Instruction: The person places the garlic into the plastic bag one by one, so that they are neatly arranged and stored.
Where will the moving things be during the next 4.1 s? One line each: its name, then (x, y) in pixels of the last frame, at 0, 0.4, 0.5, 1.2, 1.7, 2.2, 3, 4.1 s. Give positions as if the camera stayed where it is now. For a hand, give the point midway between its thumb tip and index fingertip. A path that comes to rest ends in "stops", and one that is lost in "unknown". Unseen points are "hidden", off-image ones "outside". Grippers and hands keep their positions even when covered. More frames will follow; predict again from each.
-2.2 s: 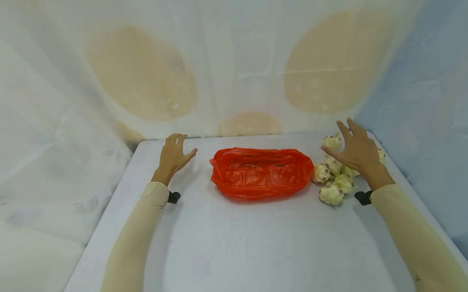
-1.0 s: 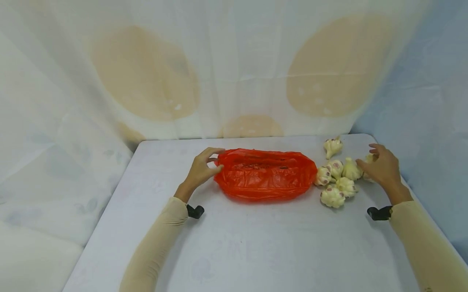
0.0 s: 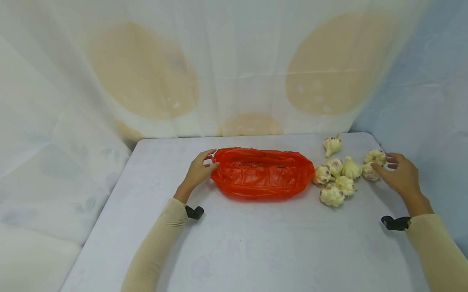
white garlic bulb: (375, 157) (375, 157) (375, 157) hidden hidden hidden (373, 153) (315, 117)

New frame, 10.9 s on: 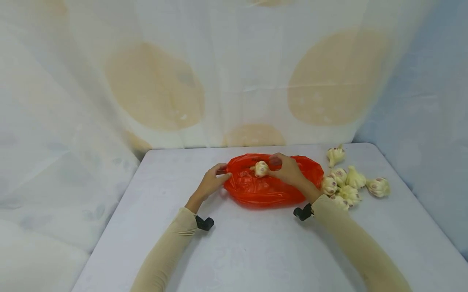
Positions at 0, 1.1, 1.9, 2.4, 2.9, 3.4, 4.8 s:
white garlic bulb: hidden (258, 168) (250, 169) (246, 170) (241, 168) stops

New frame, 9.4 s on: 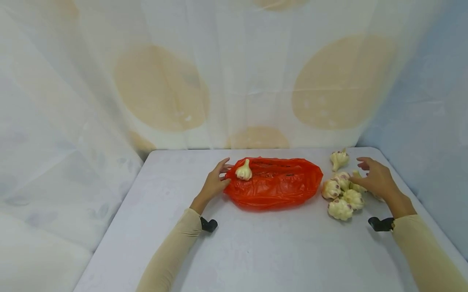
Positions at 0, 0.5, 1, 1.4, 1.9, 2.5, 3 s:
white garlic bulb: (357, 183) (357, 183) (358, 180) (358, 180) (358, 176) (342, 160) (311, 154)
right hand: (353, 169) (355, 177) (357, 180) (358, 181) (358, 176) (342, 161) (313, 154)

